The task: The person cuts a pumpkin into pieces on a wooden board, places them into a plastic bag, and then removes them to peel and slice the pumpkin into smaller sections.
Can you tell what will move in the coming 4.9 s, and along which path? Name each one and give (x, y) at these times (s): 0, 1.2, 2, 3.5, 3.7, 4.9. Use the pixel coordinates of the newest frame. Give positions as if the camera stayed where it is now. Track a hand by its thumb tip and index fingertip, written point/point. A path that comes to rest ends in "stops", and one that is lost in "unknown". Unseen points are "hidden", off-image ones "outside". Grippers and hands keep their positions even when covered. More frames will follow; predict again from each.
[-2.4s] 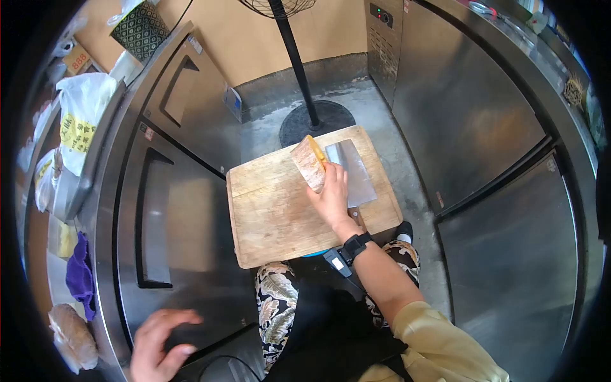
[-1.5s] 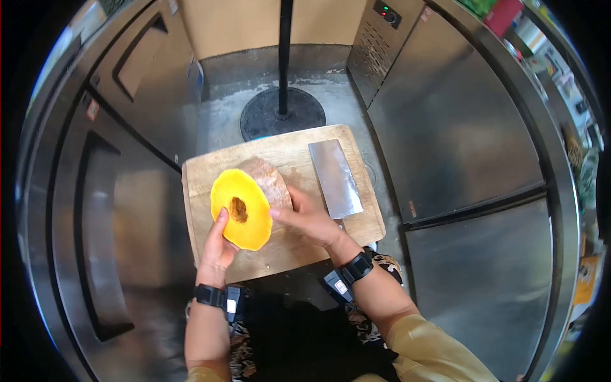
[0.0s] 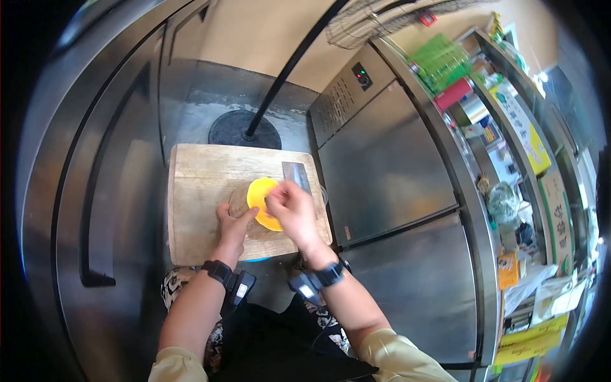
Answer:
pumpkin chunk: (258, 204) (268, 206) (266, 206) (276, 205) (276, 205) (253, 204)
steel cleaver with wooden handle: (297, 178) (321, 173) (282, 199) (269, 213) (269, 212) (268, 190)
left hand: (257, 209)/(232, 204) (250, 208)/(235, 200) (251, 209)/(235, 200) (272, 173)/(269, 154) (270, 173)/(266, 154) (262, 208)/(226, 195)
right hand: (271, 197)/(273, 196) (318, 223)/(321, 217) (297, 239)/(302, 242) (284, 238)/(290, 236) (285, 235)/(292, 233) (294, 217)/(294, 214)

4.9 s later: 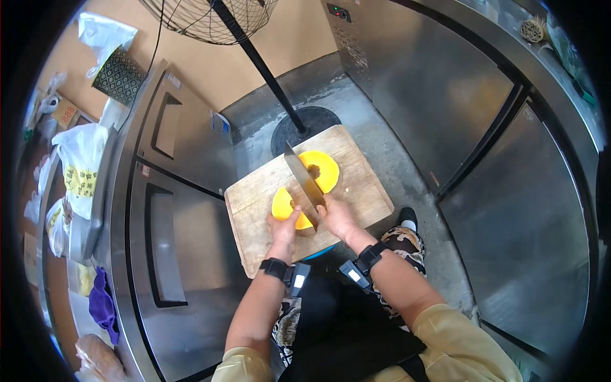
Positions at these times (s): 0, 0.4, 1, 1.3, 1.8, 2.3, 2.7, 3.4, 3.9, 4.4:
pumpkin chunk: (289, 208) (285, 211) (278, 219) (282, 211) (278, 209) (276, 212) (276, 212) (281, 212) (277, 212) (274, 222)
steel cleaver with wooden handle: (305, 186) (305, 183) (303, 184) (298, 189) (303, 195) (310, 191) (299, 196) (302, 194) (307, 191) (291, 210)
left hand: (295, 209)/(267, 212) (297, 220)/(265, 211) (259, 227)/(265, 222) (264, 219)/(268, 216) (279, 229)/(255, 211) (273, 233)/(256, 212) (275, 234)/(256, 212) (271, 219)/(254, 216) (269, 221)/(258, 213) (260, 224)/(250, 216)
right hand: (319, 207)/(325, 201) (320, 211)/(325, 206) (324, 210)/(327, 209) (320, 223)/(326, 217) (327, 225)/(331, 221) (332, 224)/(334, 219) (324, 230)/(326, 224) (325, 228)/(328, 220) (330, 226)/(332, 218) (319, 237)/(320, 230)

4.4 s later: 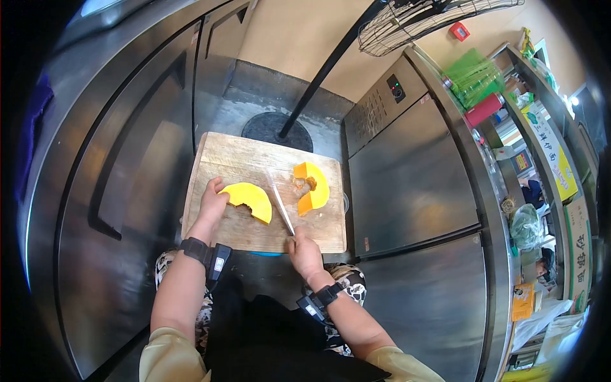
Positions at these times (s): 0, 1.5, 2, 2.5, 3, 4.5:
pumpkin chunk: (247, 201) (269, 223) (267, 224) (281, 203) stops
left hand: (232, 193)/(221, 177) (271, 221)/(268, 203) (265, 219)/(263, 203) (263, 186)/(272, 178) (265, 190)/(271, 183) (259, 192)/(268, 186)
right hand: (292, 241)/(296, 235) (317, 242)/(313, 226) (317, 228)/(313, 214) (317, 230)/(313, 217) (316, 226)/(313, 215) (301, 234)/(299, 224)

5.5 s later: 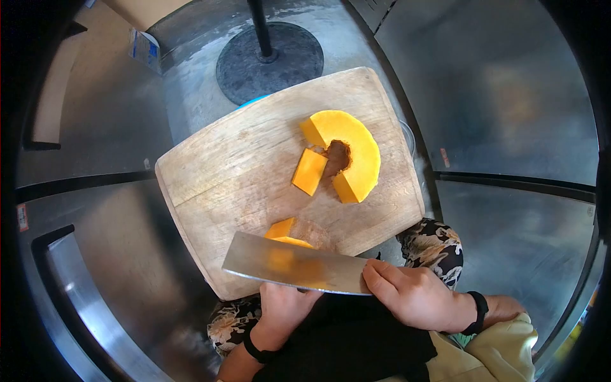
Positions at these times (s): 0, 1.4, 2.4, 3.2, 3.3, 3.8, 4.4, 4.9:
pumpkin chunk: (286, 237) (288, 236) (308, 274) (309, 267) (310, 270) (304, 264) (297, 249) (302, 265)
steel cleaver with wooden handle: (296, 265) (298, 267) (274, 245) (260, 231) (261, 232) (264, 193) (273, 170) (241, 227)
slice of pumpkin peel: hidden hidden (299, 236) (299, 236) (299, 236) hidden hidden (286, 212)
left hand: (325, 284)/(309, 260) (316, 285)/(302, 264) (322, 282)/(289, 249) (326, 282)/(294, 251) (327, 283)/(296, 252) (316, 299)/(295, 261) (281, 269)/(277, 237) (291, 260)/(262, 224)
right hand: (383, 291)/(374, 273) (379, 296)/(370, 276) (350, 280)/(348, 272) (332, 261)/(323, 242) (332, 260)/(323, 242) (323, 223)/(322, 208) (333, 218)/(329, 206) (318, 247)/(303, 231)

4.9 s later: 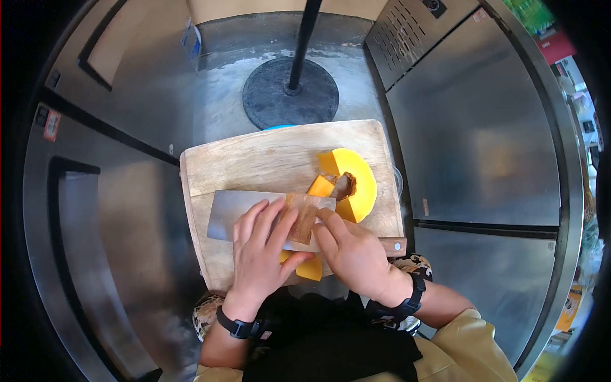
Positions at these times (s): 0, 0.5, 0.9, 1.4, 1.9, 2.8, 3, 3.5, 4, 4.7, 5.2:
pumpkin chunk: (305, 266) (305, 266) (305, 266) (296, 256) (290, 246) (282, 237) (289, 243) (284, 244) (283, 244) (284, 240) (289, 247)
steel cleaver with wooden handle: (272, 218) (271, 231) (277, 237) (356, 211) (336, 229) (292, 258) (319, 217) (297, 263) (295, 268) (295, 268) (303, 264)
slice of pumpkin peel: (302, 218) (289, 221) (239, 198) (319, 192) stops
left hand: (307, 250)/(295, 216) (287, 245)/(279, 202) (233, 209)/(221, 182) (292, 272)/(300, 234) (289, 263)/(284, 230) (272, 268)/(278, 253) (269, 254)/(275, 230) (276, 280)/(286, 266) (281, 287)/(283, 277) (282, 289)/(288, 278) (278, 246)/(281, 236)
right hand: (329, 243)/(322, 228) (307, 259)/(299, 246) (333, 255)/(317, 243) (397, 264)/(391, 254) (376, 275)/(371, 259) (358, 274)/(344, 254) (362, 259)/(351, 239) (365, 290)/(350, 270) (360, 295)/(347, 274) (357, 295)/(348, 275) (354, 290)/(347, 275)

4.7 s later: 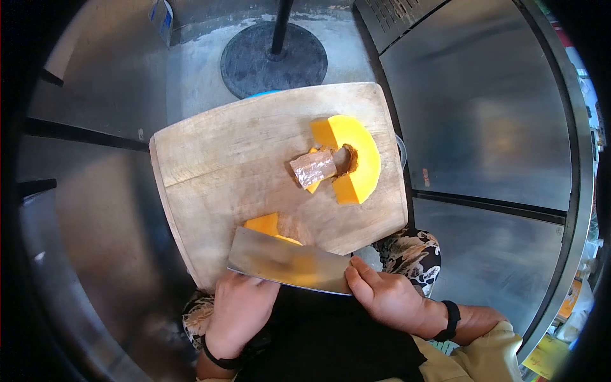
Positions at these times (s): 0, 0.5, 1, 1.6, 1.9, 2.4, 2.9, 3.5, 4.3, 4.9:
pumpkin chunk: (275, 229) (282, 240) (282, 240) (282, 240) (282, 240) (277, 259) (271, 241) (270, 222) (271, 225) (279, 244)
steel cleaver with wooden handle: (291, 263) (301, 262) (299, 245) (298, 201) (324, 173) (346, 189) (308, 232) (290, 250) (281, 245) (249, 213)
wide slice of pumpkin peel: hidden hidden (290, 216) (305, 200) (301, 183) (297, 156) stops
left hand: (278, 291)/(284, 279) (269, 246)/(271, 233) (263, 223)/(269, 209) (239, 205)/(233, 185) (251, 203)/(252, 190) (276, 273)/(278, 232) (263, 257)/(247, 224) (255, 258)/(258, 242) (257, 252)/(257, 240) (262, 253)/(261, 239)
right hand: (364, 289)/(354, 269) (360, 284)/(353, 268) (354, 272)/(346, 257) (346, 245)/(340, 229) (358, 232)/(349, 216) (373, 259)/(369, 235) (367, 271)/(362, 257) (366, 280)/(347, 256) (355, 279)/(345, 262) (319, 249)/(310, 236)

